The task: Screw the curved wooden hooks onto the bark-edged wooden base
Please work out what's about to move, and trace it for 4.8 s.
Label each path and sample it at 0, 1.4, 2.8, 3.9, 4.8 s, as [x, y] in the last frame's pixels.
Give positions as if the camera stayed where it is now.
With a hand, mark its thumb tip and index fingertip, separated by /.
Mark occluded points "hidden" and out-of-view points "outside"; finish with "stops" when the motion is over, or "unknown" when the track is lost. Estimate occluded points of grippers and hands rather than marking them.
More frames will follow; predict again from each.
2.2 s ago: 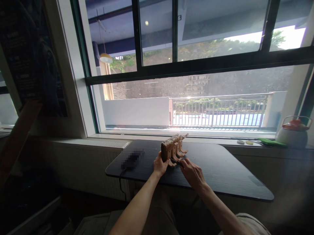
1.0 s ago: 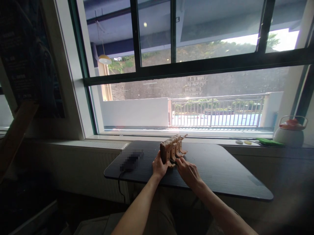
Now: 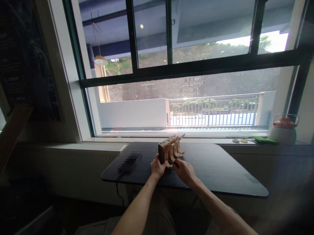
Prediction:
left hand: [165, 161]/[161, 155] [143, 160]/[141, 154] [129, 165]/[134, 158] [128, 164]/[132, 157] [125, 164]/[129, 158]

